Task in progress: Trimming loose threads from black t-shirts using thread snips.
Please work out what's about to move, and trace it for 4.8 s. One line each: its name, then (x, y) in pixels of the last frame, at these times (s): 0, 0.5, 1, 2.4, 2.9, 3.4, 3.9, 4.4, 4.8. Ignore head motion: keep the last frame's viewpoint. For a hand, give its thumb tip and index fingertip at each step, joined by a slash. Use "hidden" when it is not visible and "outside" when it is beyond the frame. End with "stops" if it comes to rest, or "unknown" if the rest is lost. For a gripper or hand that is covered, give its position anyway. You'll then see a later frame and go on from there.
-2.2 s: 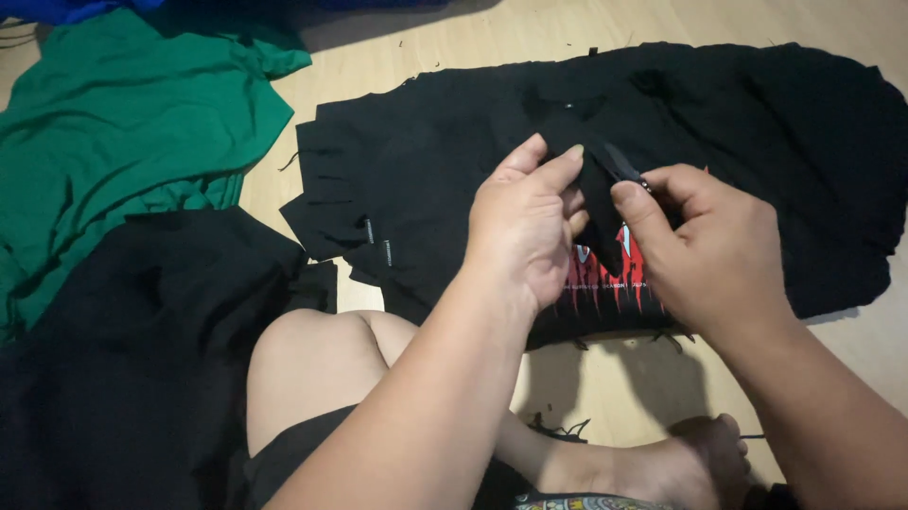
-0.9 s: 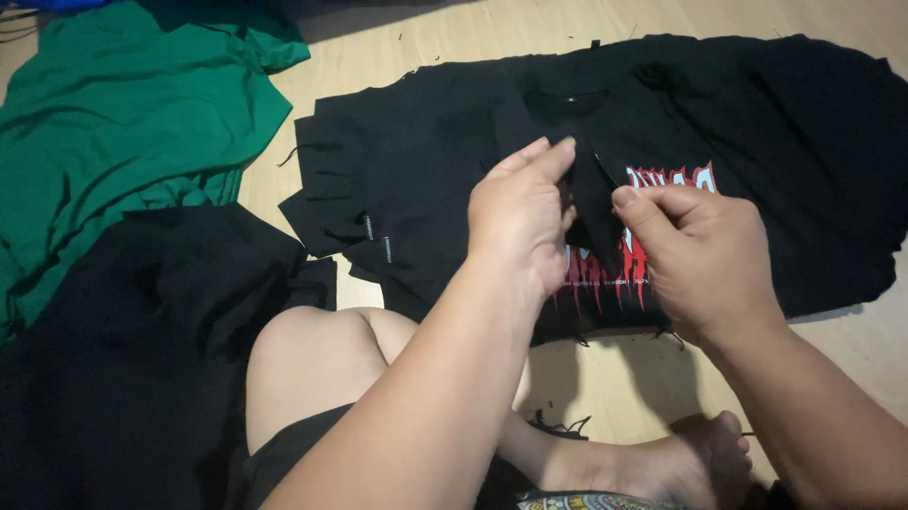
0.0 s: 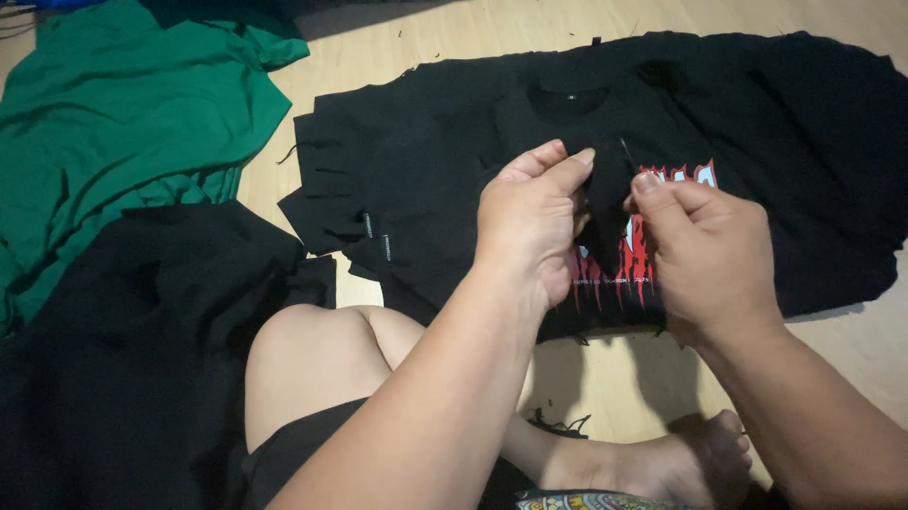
black thread snips: (631, 163) (680, 135) (604, 164) (694, 173) (712, 158) (668, 186) (713, 149) (653, 201) (668, 191)
black fabric sleeve piece: (604, 210) (576, 225) (555, 218) (577, 232) (564, 231) (541, 218) (567, 222) (510, 224) (526, 170)
left hand: (592, 153)/(565, 145) (563, 126)/(572, 140) (563, 164)/(539, 179) (507, 214)/(517, 210) (447, 251)/(460, 210) (465, 205)/(475, 165) (446, 225)/(478, 172) (433, 176)/(431, 134) (482, 197)/(444, 107)
right hand: (640, 177)/(622, 212) (639, 160)/(615, 140) (580, 194)/(558, 177) (636, 202)/(649, 195) (663, 200)/(669, 178) (611, 228)/(626, 217) (667, 193)/(651, 183) (614, 238)/(617, 243) (607, 234)/(619, 198)

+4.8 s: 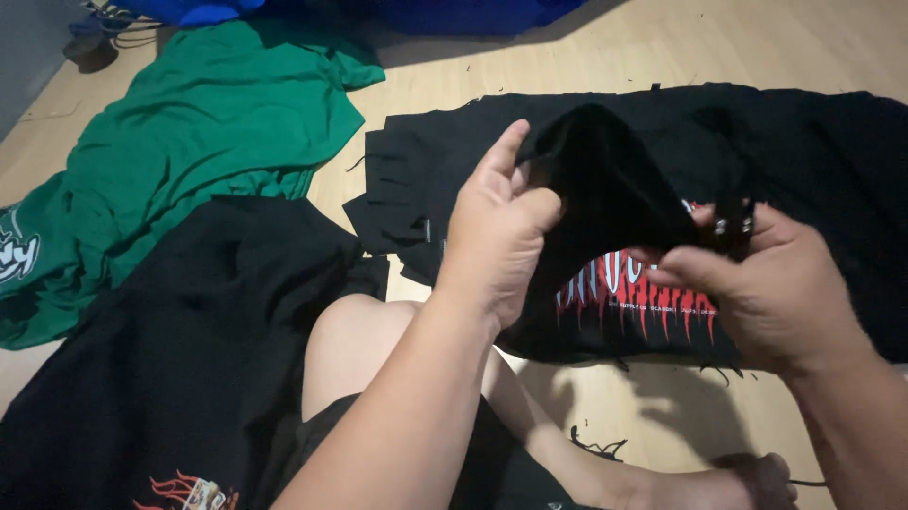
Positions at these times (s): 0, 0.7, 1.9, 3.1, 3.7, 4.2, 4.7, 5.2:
black thread snips: (732, 215) (697, 210) (709, 220) hidden (677, 215) (664, 242) (648, 234) (634, 214)
black fabric sleeve piece: (596, 184) (641, 178) (662, 134) (683, 157) (626, 201) (621, 207) (602, 199) (591, 178)
left hand: (557, 201)/(526, 124) (681, 287)/(564, 130) (586, 258)/(610, 198) (553, 260)/(564, 244) (563, 257)/(559, 278) (541, 258)/(543, 285) (543, 254)/(536, 289) (554, 247)/(522, 285)
right hand: (667, 252)/(681, 220) (647, 230)/(651, 238) (636, 217)/(637, 231) (677, 207)/(722, 244) (631, 232)/(615, 217) (619, 263)/(611, 251) (612, 249)/(617, 237) (620, 248)/(618, 229)

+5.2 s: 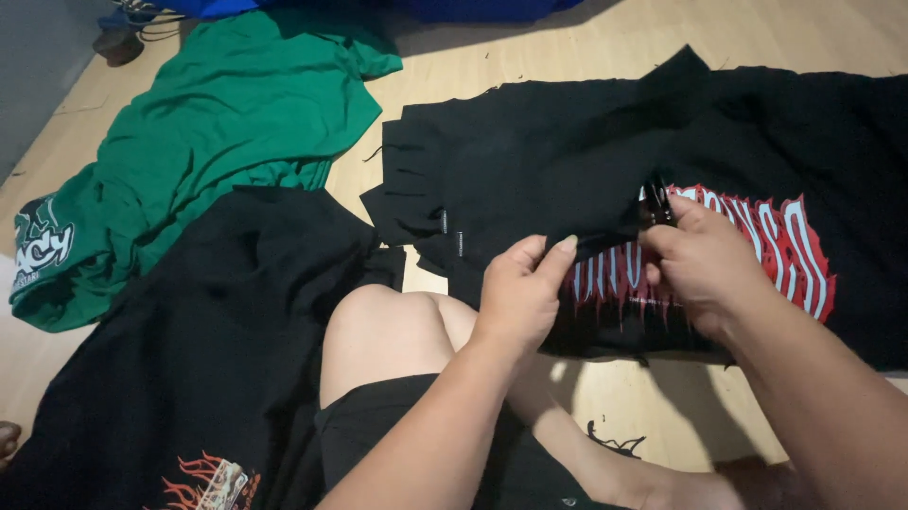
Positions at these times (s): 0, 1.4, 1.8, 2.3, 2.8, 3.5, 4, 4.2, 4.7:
black thread snips: (655, 207) hidden (659, 151) (710, 130) (770, 126) (708, 247) (688, 262) (681, 268) (770, 246)
black fabric sleeve piece: (610, 170) (605, 192) (583, 186) (578, 174) (601, 189) (525, 247) (513, 236) (518, 220) (480, 219)
black t-shirt with red and white lettering: (695, 255) (695, 255) (695, 255) (695, 255) (695, 255) (695, 255) (701, 253) (699, 247) (664, 258)
left hand: (571, 240)/(537, 279) (603, 235)/(604, 232) (581, 225)/(580, 212) (557, 198)/(553, 205) (523, 163)/(534, 203) (564, 301)/(524, 319) (560, 270)/(527, 289) (560, 247)/(527, 260) (522, 235)/(504, 248)
right hand: (640, 242)/(638, 223) (634, 184)/(622, 150) (630, 170)/(627, 133) (663, 149)/(672, 141) (729, 134)/(735, 114) (697, 260)/(688, 251) (697, 301)/(678, 277) (662, 274)/(673, 264) (736, 264)/(774, 224)

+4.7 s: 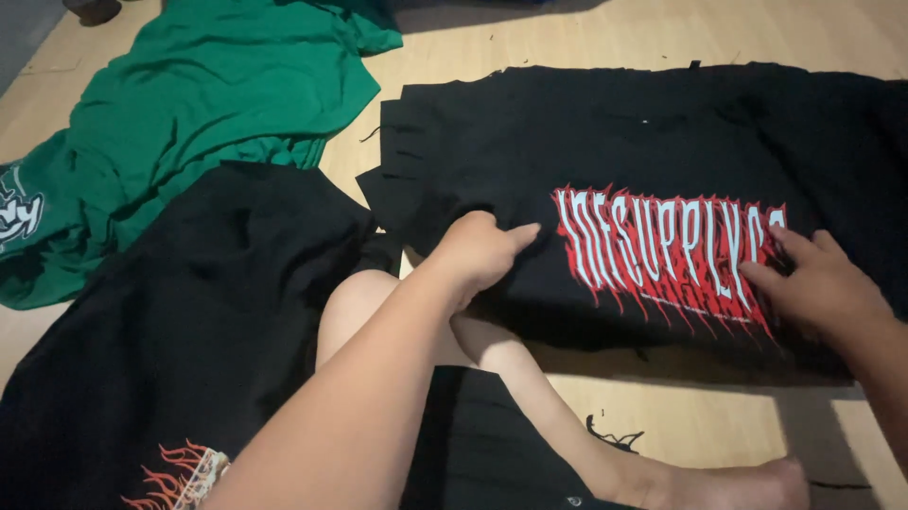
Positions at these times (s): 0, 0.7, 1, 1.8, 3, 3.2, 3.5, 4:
black thread snips: (775, 248) hidden hidden hidden (790, 232) (858, 237) hidden hidden
black fabric sleeve piece: (490, 205) (546, 245) (549, 227) (517, 216) hidden hidden hidden hidden
black t-shirt with red and white lettering: (674, 255) (686, 256) (681, 254) (671, 259) (687, 230) (655, 227) (646, 262) (675, 247)
left hand: (535, 224)/(512, 237) (590, 210)/(569, 218) (554, 194)/(541, 223) (546, 274)/(555, 283) (529, 101)/(545, 111) (489, 73)/(502, 93) (559, 237)/(500, 247) (702, 177)/(645, 239)
right hand: (741, 264)/(779, 226) (740, 269)/(776, 233) (735, 269)/(769, 230) (676, 239)/(711, 200) (780, 247)/(791, 222) (815, 258)/(860, 220) (848, 230)/(885, 213) (752, 207)/(762, 197)

